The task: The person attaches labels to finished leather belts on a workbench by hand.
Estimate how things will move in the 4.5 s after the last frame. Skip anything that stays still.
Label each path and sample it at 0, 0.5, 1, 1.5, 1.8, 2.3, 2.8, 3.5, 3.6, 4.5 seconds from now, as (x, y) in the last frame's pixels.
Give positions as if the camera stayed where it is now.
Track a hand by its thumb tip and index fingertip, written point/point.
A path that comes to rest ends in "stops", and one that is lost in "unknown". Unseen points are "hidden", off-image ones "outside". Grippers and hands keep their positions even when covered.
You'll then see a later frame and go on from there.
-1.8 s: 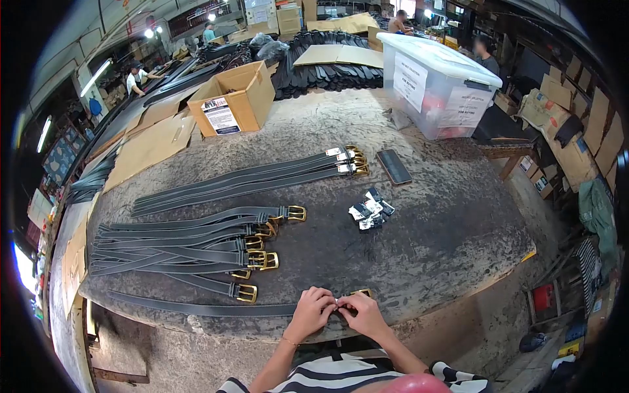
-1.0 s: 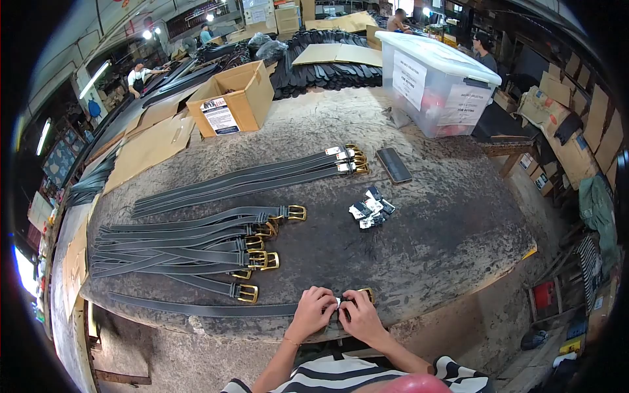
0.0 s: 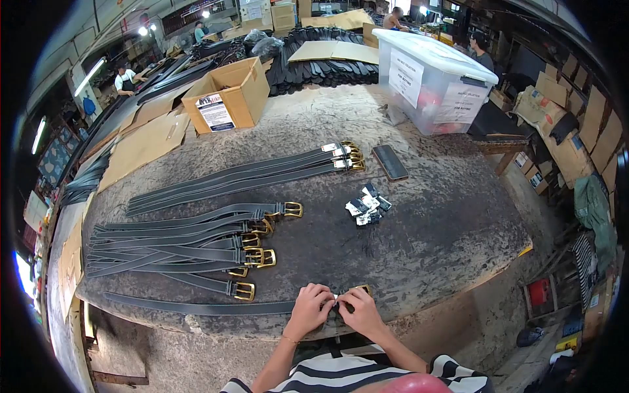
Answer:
small white printed paper tags: (336, 298) (336, 298) (336, 297) (336, 297) (334, 297) (335, 297) (324, 298) stops

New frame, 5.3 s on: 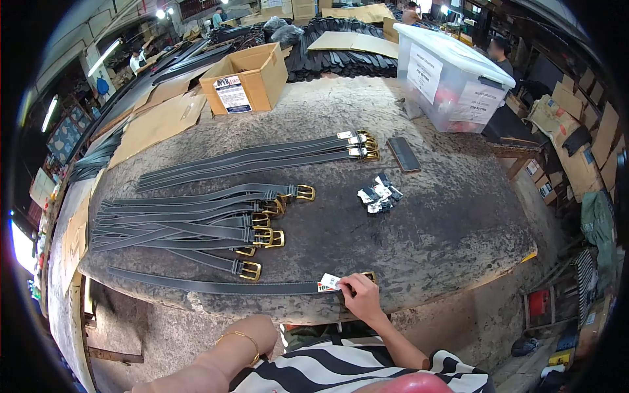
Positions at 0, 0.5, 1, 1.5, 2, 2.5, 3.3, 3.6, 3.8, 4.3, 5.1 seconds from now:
white wireless earbud: hidden hidden hidden (213, 308) (261, 248) (270, 259) hidden hidden hidden hidden hidden

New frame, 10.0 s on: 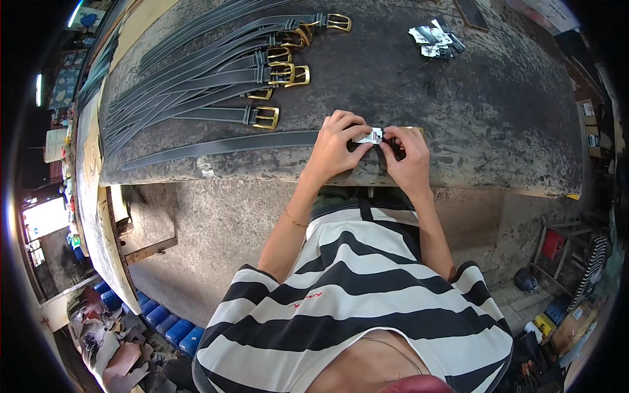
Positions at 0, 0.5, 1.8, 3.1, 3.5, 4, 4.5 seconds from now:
right hand: (384, 144)/(387, 131) (387, 146)/(391, 129) (374, 148)/(375, 128) (395, 157)/(399, 149) (404, 157)/(402, 152) (384, 150)/(383, 129) (388, 148)/(391, 123)

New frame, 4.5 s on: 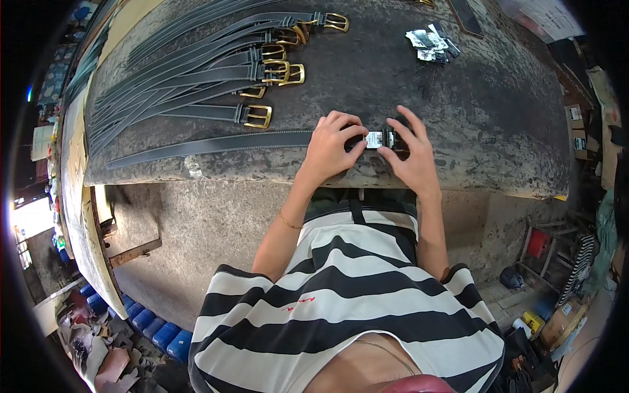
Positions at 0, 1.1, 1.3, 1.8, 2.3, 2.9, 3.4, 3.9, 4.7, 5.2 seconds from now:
right hand: (383, 150)/(387, 125) (393, 147)/(393, 132) (393, 147)/(393, 131) (392, 150)/(394, 129) (375, 149)/(375, 132) (377, 148)/(378, 130) (395, 150)/(394, 130) (395, 149)/(393, 131) (394, 149)/(394, 128) (378, 149)/(377, 132)

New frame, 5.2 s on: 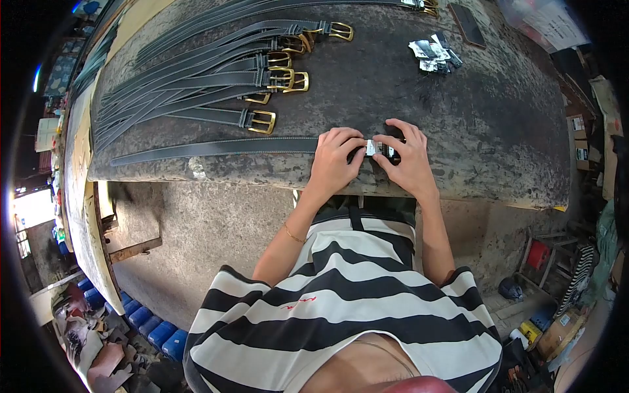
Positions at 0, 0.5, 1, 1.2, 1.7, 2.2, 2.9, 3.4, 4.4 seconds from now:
right hand: (378, 157)/(378, 141) (386, 158)/(388, 130) (394, 160)/(393, 141) (394, 159)/(394, 141) (395, 158)/(395, 140) (396, 159)/(395, 137) (395, 160)/(394, 141) stops

